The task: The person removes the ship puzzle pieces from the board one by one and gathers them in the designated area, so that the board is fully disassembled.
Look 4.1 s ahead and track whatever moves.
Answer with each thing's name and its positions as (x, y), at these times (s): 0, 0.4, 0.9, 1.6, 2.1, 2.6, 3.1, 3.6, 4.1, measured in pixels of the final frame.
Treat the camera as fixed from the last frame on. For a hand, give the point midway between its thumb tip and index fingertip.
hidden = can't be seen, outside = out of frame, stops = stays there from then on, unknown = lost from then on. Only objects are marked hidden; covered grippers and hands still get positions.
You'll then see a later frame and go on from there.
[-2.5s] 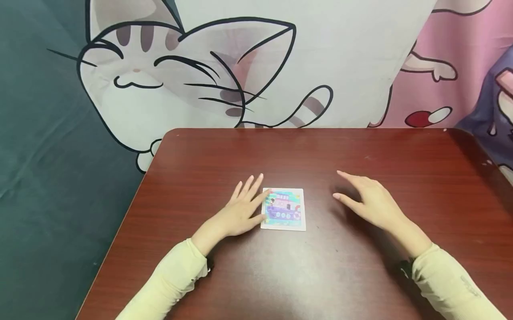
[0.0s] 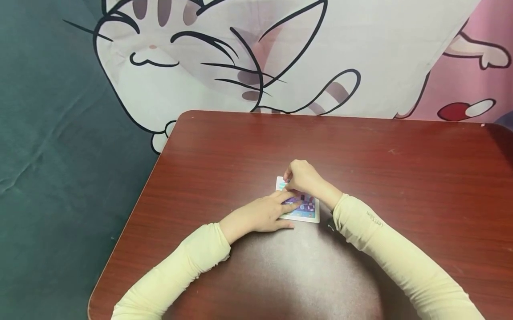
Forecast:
teal and pink corner puzzle piece: (283, 185) (283, 184) (283, 185) (284, 185) (282, 186) (282, 184) (287, 183) (301, 181) (319, 189)
right hand: (285, 187) (286, 186) (286, 185) (284, 185) (280, 185) (280, 184) (286, 182) (300, 183) (319, 189)

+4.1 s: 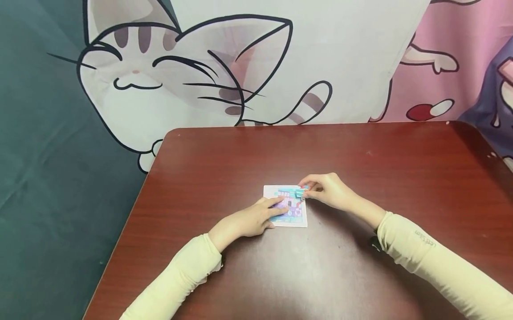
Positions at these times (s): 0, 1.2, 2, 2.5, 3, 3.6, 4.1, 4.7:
teal and pink corner puzzle piece: (301, 193) (317, 192) stops
right hand: (301, 193) (320, 192) (319, 192) (317, 190) (308, 188) (286, 189) (278, 194) (278, 195)

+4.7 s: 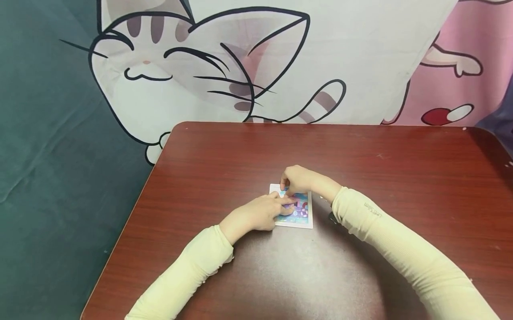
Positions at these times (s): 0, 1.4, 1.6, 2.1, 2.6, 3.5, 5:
blue and pink edge puzzle piece with lettering: (285, 191) (288, 192) (289, 191) (289, 190) (306, 185) (338, 191) (346, 191)
right hand: (285, 195) (284, 193) (286, 191) (289, 190) (307, 184) (339, 191) (348, 190)

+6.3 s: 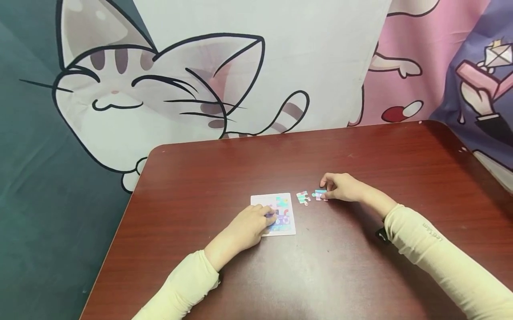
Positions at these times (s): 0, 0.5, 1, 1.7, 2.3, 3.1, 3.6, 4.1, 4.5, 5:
right hand: (323, 193) (323, 192) (308, 190) (280, 201) (276, 205) (278, 203) (277, 204) stops

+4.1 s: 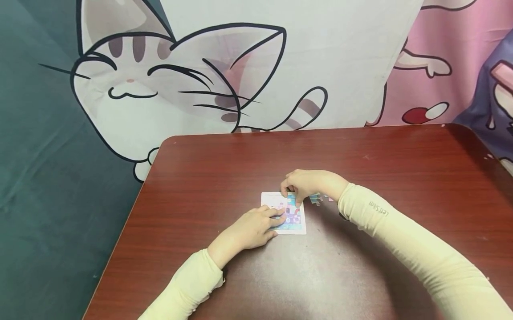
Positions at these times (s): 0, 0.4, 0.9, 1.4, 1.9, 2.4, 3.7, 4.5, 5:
blue and green corner puzzle piece: (292, 199) (291, 198) (291, 198) (291, 198) (292, 197) (292, 197) (333, 197) (352, 198) (356, 198)
right hand: (292, 204) (290, 206) (290, 206) (289, 205) (289, 202) (290, 199) (330, 197) (348, 198) (352, 197)

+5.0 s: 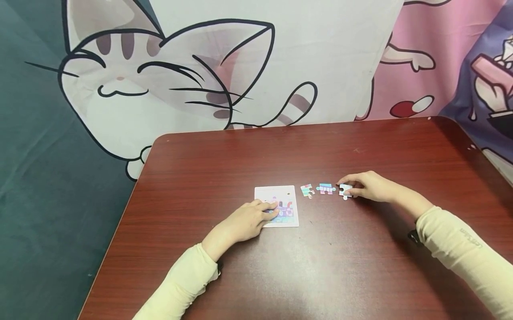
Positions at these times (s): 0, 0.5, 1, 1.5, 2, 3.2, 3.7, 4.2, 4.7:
left hand: (275, 218) (272, 218) (267, 225) (269, 228) (269, 229) (269, 228) (265, 227) stops
right hand: (342, 190) (343, 188) (343, 188) (342, 188) (343, 188) (306, 182) (282, 190) (266, 201) (261, 206)

